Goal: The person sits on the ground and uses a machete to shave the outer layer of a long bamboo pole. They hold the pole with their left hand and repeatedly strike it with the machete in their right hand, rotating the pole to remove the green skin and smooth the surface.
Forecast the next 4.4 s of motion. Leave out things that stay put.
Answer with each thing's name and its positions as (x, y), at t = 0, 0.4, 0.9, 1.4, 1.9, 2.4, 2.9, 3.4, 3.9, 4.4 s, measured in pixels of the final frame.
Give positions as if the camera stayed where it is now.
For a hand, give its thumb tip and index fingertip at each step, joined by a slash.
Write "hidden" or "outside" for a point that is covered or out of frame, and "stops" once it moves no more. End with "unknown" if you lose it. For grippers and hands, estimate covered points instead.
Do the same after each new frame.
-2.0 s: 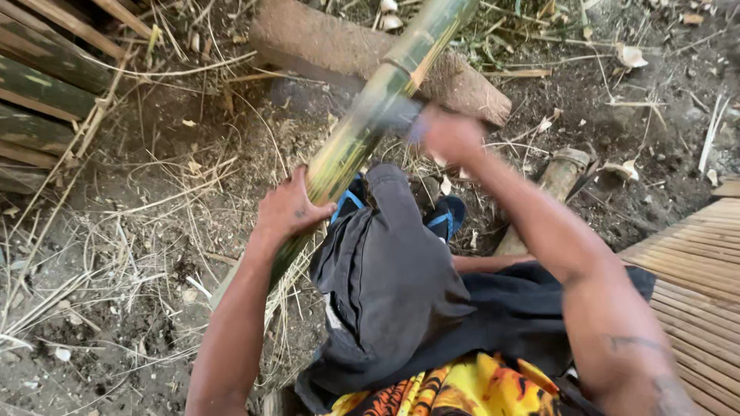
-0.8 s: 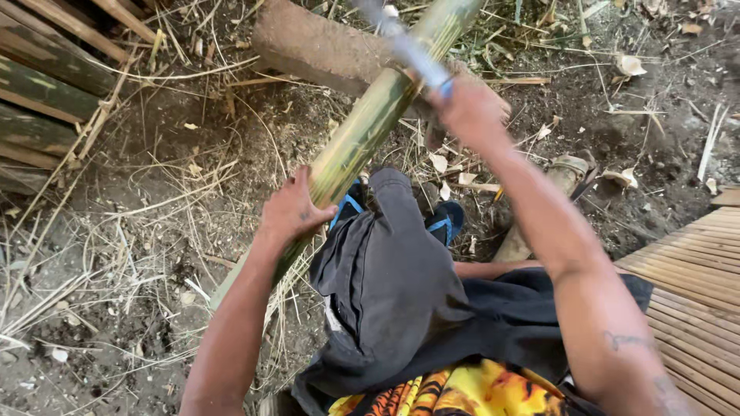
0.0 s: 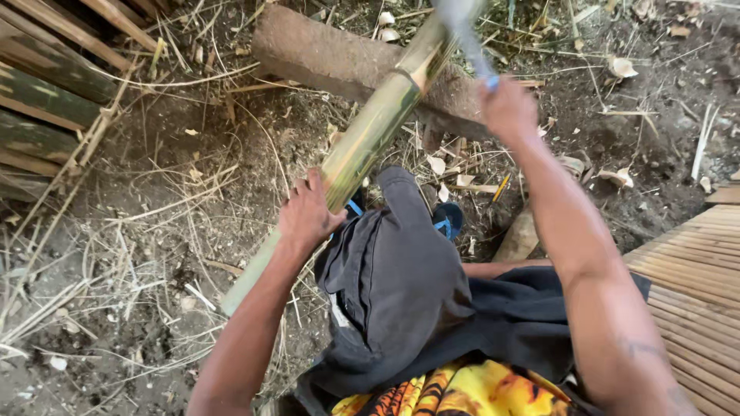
long green bamboo pole: (356, 148) (354, 153) (357, 155) (355, 136) (353, 140) (354, 133) (355, 140) (357, 144) stops
machete with blue handle: (466, 35) (472, 36) (495, 32) (385, 66) (419, 56) (410, 49) (465, 40) (396, 54) (401, 63) (484, 39)
left hand: (346, 214)/(308, 167) (345, 215)/(308, 168) (349, 218)/(314, 176) (333, 208)/(299, 168) (333, 207)/(300, 161) (328, 201)/(311, 172) (337, 205)/(302, 162) (345, 201)/(310, 160) (346, 204)/(312, 157) (333, 192)/(312, 166)
right hand: (479, 78)/(500, 88) (479, 66)/(487, 86) (492, 52)/(506, 73) (417, 122)/(437, 121) (440, 100)/(459, 95) (425, 105)/(454, 102) (477, 79)/(496, 82) (429, 99)/(450, 105) (436, 108)/(456, 114) (499, 86)/(516, 96)

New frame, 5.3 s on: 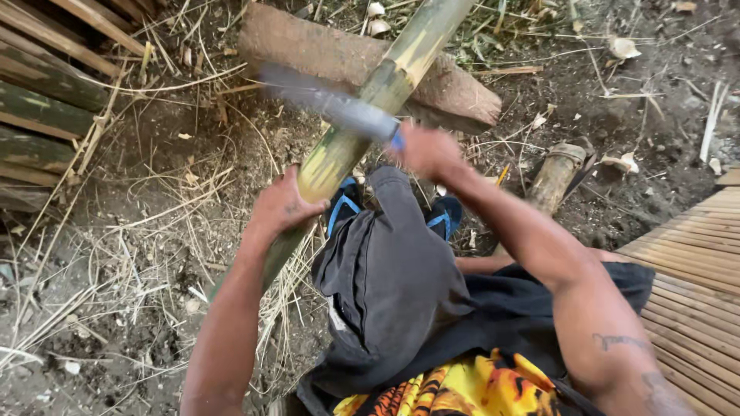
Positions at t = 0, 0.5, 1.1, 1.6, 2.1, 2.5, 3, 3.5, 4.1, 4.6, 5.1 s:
long green bamboo pole: (341, 148) (345, 148) (345, 150) (343, 151) (340, 151) (342, 137) (378, 93) (326, 170) (322, 192) (320, 196) (318, 188)
machete with blue handle: (335, 106) (367, 63) (340, 115) (340, 113) (340, 127) (472, 33) (440, 41) (379, 56) (309, 175) (318, 165) (332, 81)
left hand: (328, 207)/(297, 170) (334, 210)/(299, 166) (332, 209)/(296, 164) (332, 210)/(297, 163) (332, 209)/(300, 162) (351, 177)/(314, 132) (384, 124)/(356, 69) (327, 221)/(285, 165) (324, 241)/(288, 197) (324, 240)/(287, 194) (327, 228)/(284, 195)
right hand: (396, 147)/(411, 143) (407, 112)/(432, 115) (412, 148)/(420, 146) (402, 140)/(423, 137) (406, 148)/(434, 135) (484, 83)/(494, 97) (451, 104)/(476, 84) (420, 116)/(433, 100) (363, 176)/(381, 156) (376, 154)/(397, 148) (377, 118)/(400, 101)

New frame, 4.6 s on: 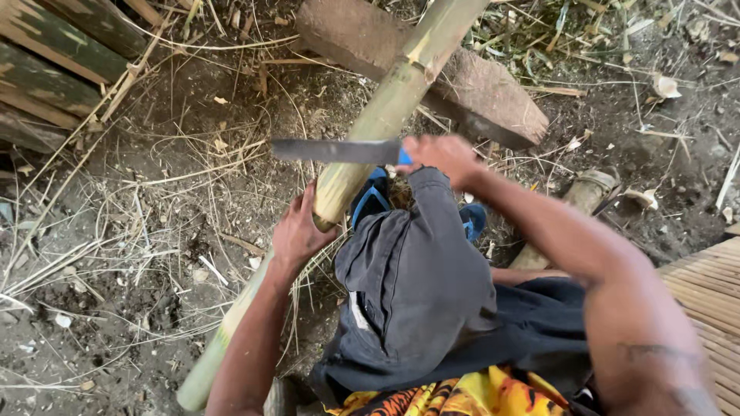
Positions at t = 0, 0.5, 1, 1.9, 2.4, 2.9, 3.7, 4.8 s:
long green bamboo pole: (341, 183) (338, 174) (339, 172) (335, 168) (328, 171) stops
machete with blue handle: (345, 151) (374, 68) (407, 29) (483, 0) outside outside (421, 34) (382, 26)
left hand: (337, 227)/(308, 175) (340, 216)/(303, 175) (342, 210)/(301, 176) (333, 208)/(294, 174) (326, 206)/(292, 176) (316, 207)/(284, 174) (342, 203)/(297, 159) (335, 194)/(300, 165)
right hand: (407, 150)/(427, 147) (414, 113)/(439, 101) (453, 77)/(467, 70) (470, 34)/(484, 43) (458, 31)/(472, 37) (477, 40)/(495, 36) (443, 95)/(466, 87) (413, 79)/(435, 78)

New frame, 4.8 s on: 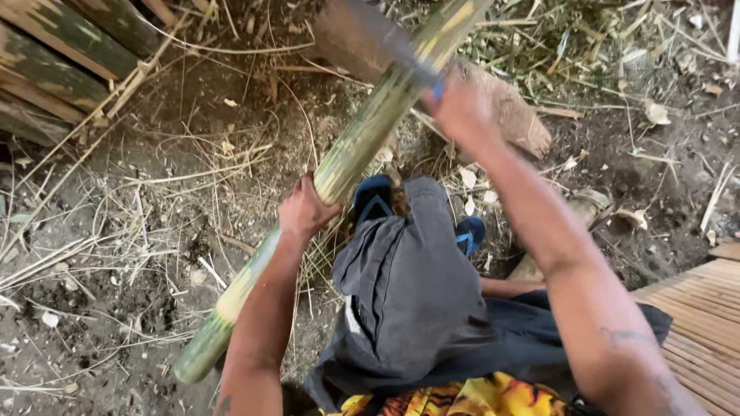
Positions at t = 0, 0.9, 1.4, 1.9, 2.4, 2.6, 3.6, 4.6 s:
long green bamboo pole: (333, 179) (326, 182) (329, 184) (346, 190) stops
machete with blue handle: (395, 44) (456, 36) (493, 34) (391, 84) (367, 123) (430, 65) (353, 173) (374, 153)
left hand: (340, 203)/(307, 173) (332, 203)/(306, 179) (332, 209)/(305, 184) (349, 220)/(318, 192) (349, 217)/(317, 188) stops
right hand: (423, 96)/(444, 96) (455, 68)/(478, 66) (474, 59)/(490, 70) (422, 139)/(443, 139) (410, 157)/(430, 147) (455, 121)/(471, 123) (423, 166)/(430, 156) (428, 155)/(449, 151)

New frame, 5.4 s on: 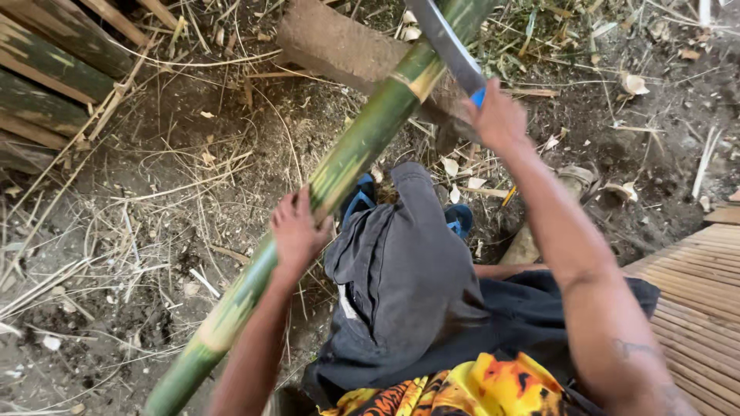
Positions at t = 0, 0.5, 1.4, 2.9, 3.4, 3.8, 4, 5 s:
long green bamboo pole: (327, 187) (317, 182) (319, 185) (328, 184) (337, 178) (339, 177) (340, 176) (335, 191)
machete with blue handle: (446, 46) (434, 56) (453, 45) (336, 134) (341, 132) (439, 55) (334, 152) (344, 141)
left hand: (334, 220)/(299, 181) (326, 216)/(292, 170) (324, 221)/(289, 176) (329, 221)/(305, 181) (336, 220)/(307, 177) (339, 221)/(307, 168) stops
right hand: (468, 97)/(498, 81) (450, 107)/(467, 101) (455, 82)/(468, 83) (409, 157)/(426, 150) (418, 148)/(429, 143) (457, 92)/(471, 97) (421, 145)/(434, 144) (415, 148)/(436, 139)

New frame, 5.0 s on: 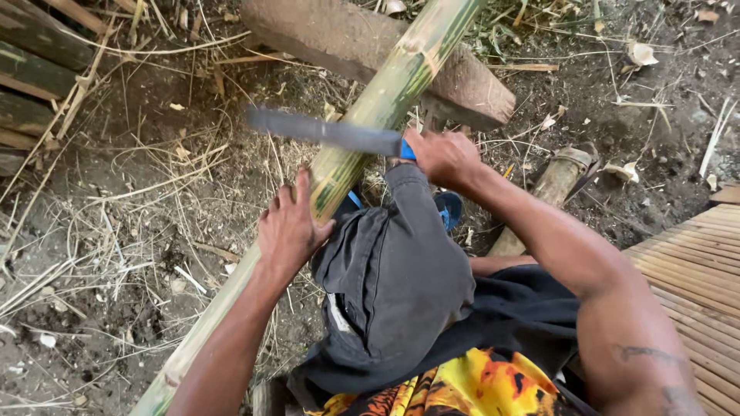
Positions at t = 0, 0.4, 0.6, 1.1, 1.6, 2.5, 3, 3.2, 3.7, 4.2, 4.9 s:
long green bamboo pole: (327, 191) (321, 189) (319, 186) (288, 179) (334, 193) (348, 174) (343, 173) (343, 173) (337, 173) (333, 171) (327, 175)
machete with blue handle: (335, 133) (357, 99) (504, 20) (493, 23) (453, 41) (380, 110) (434, 77) (489, 0) (486, 3) (508, 1) (449, 14)
left hand: (333, 224)/(299, 167) (329, 222)/(299, 169) (329, 218)/(298, 168) (390, 128)/(369, 64) (328, 237)/(302, 182) (360, 195)/(322, 155) (354, 196)/(317, 161) (354, 196)/(316, 159) (346, 195)/(312, 160) (343, 193)/(313, 154) (332, 192)/(315, 161)
right hand: (414, 139)/(437, 128) (431, 125)/(450, 125) (495, 68)/(511, 70) (494, 92)/(524, 85) (476, 113)/(500, 102) (443, 118)/(457, 106) (461, 100)/(471, 98) (499, 55)/(513, 49) (494, 59)/(508, 46) (511, 52)/(519, 37) (483, 76)/(499, 62)

